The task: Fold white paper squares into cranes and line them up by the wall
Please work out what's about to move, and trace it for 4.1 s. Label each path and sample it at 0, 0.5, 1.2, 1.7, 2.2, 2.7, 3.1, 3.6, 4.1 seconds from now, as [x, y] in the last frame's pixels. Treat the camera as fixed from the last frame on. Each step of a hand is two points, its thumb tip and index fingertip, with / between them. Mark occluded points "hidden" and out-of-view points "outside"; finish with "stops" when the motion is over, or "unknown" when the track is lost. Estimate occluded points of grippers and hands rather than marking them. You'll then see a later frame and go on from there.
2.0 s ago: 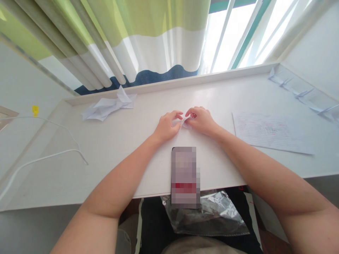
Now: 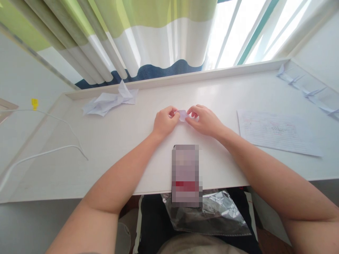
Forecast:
small folded white paper: [183, 115] [186, 117] [189, 118] [187, 118] [185, 116] [184, 116] [185, 120] [185, 120] [185, 123]
left hand: [177, 113]/[178, 116] [178, 115]/[185, 114] [185, 116]/[186, 117] [185, 115]/[184, 116] [180, 112]/[184, 112] [179, 112]/[182, 111] [179, 118]/[184, 111] [181, 118]/[183, 114] [182, 120]/[185, 121]
right hand: [187, 118]/[187, 118] [192, 118]/[187, 119] [194, 117]/[190, 119] [192, 119]/[190, 122] [192, 118]/[190, 121] [190, 117]/[188, 117] [188, 119]/[186, 120] [189, 118]/[185, 117] [187, 121]/[186, 124]

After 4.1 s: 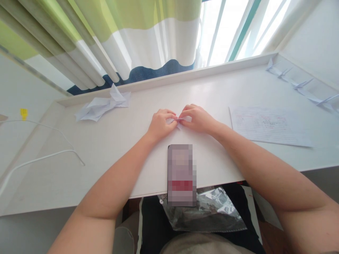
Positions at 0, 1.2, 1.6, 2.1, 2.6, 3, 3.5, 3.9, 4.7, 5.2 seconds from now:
right hand: [180, 120]/[179, 123] [184, 118]/[180, 118] [183, 114]/[180, 113] [182, 116]/[179, 116] [180, 120]/[178, 122] [181, 119]/[175, 121] [179, 118]/[174, 109] [179, 120]/[174, 112] [182, 120]/[177, 122] [180, 120]/[176, 119]

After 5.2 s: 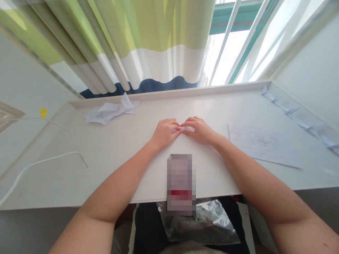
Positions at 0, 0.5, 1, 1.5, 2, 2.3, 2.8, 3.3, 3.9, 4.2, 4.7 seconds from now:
small folded white paper: [183, 129] [181, 128] [182, 128] [185, 128] [187, 128] [186, 129] [188, 135] [187, 133] [184, 123] stops
left hand: [181, 131]/[181, 132] [177, 128]/[180, 125] [179, 129]/[178, 128] [178, 129]/[182, 129] [179, 130]/[182, 132] [178, 128]/[181, 130] [184, 134]/[183, 131] [182, 131]/[183, 132] [180, 124]/[181, 123] [180, 125]/[181, 124] [184, 125]/[182, 123]
right hand: [182, 131]/[179, 130] [182, 128]/[181, 129] [183, 129]/[179, 128] [183, 128]/[181, 130] [187, 130]/[179, 129] [183, 131]/[179, 130] [187, 122]/[187, 127] [186, 119]/[186, 125] [184, 123]/[180, 124] [184, 125]/[181, 126] [181, 124]/[181, 125]

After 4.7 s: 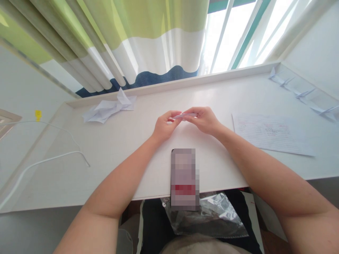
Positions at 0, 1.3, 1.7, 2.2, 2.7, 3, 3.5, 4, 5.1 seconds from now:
small folded white paper: [185, 116] [182, 122] [182, 119] [181, 117] [185, 115] [184, 115] [182, 114] [183, 116] [184, 117]
left hand: [184, 118]/[182, 116] [182, 117]/[179, 116] [184, 118]/[180, 117] [179, 117]/[181, 115] [185, 119]/[181, 117] [185, 120]/[178, 118] [186, 118]/[181, 119] [187, 117]/[184, 126] [187, 117]/[185, 125]
right hand: [180, 117]/[181, 118] [179, 118]/[183, 120] [181, 117]/[183, 117] [181, 121]/[180, 121] [181, 119]/[184, 113] [181, 120]/[184, 113] [181, 118]/[184, 107] [179, 116]/[186, 121] [183, 110]/[187, 120]

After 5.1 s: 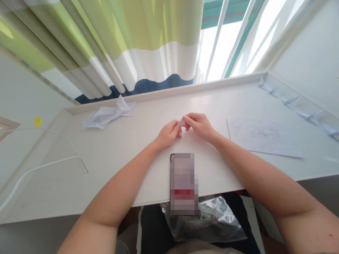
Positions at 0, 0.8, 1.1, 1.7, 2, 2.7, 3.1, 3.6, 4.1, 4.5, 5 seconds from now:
left hand: [184, 123]/[183, 130] [185, 123]/[182, 128] [183, 124]/[180, 127] [179, 123]/[177, 118] [179, 122]/[175, 118] [178, 121]/[173, 117] [180, 123]/[175, 118] [179, 124]/[174, 121] [179, 124]/[176, 123] [179, 125]/[175, 123] [184, 127]/[177, 120]
right hand: [180, 116]/[184, 125] [181, 115]/[183, 123] [178, 122]/[181, 124] [178, 122]/[180, 121] [178, 124]/[181, 118] [178, 122]/[183, 122] [177, 124]/[181, 124] [176, 125]/[180, 124] [177, 123]/[181, 120] [178, 123]/[182, 125] [180, 120]/[184, 119]

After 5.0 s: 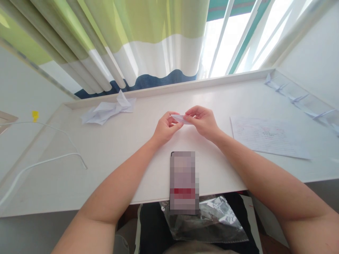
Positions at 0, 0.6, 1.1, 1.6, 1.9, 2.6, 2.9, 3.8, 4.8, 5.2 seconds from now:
left hand: [185, 124]/[179, 116] [183, 122]/[179, 117] [181, 120]/[177, 123] [182, 120]/[178, 122] [181, 120]/[178, 119] [182, 121]/[176, 118] [179, 121]/[177, 117] [184, 119]/[178, 117] [184, 121]/[181, 124] [186, 120]/[182, 125]
right hand: [181, 116]/[186, 116] [181, 117]/[187, 115] [182, 117]/[187, 115] [180, 121]/[182, 118] [180, 121]/[185, 118] [178, 122]/[184, 122] [180, 121]/[185, 121] [180, 119]/[181, 120] [181, 120]/[184, 120] [181, 120]/[184, 120]

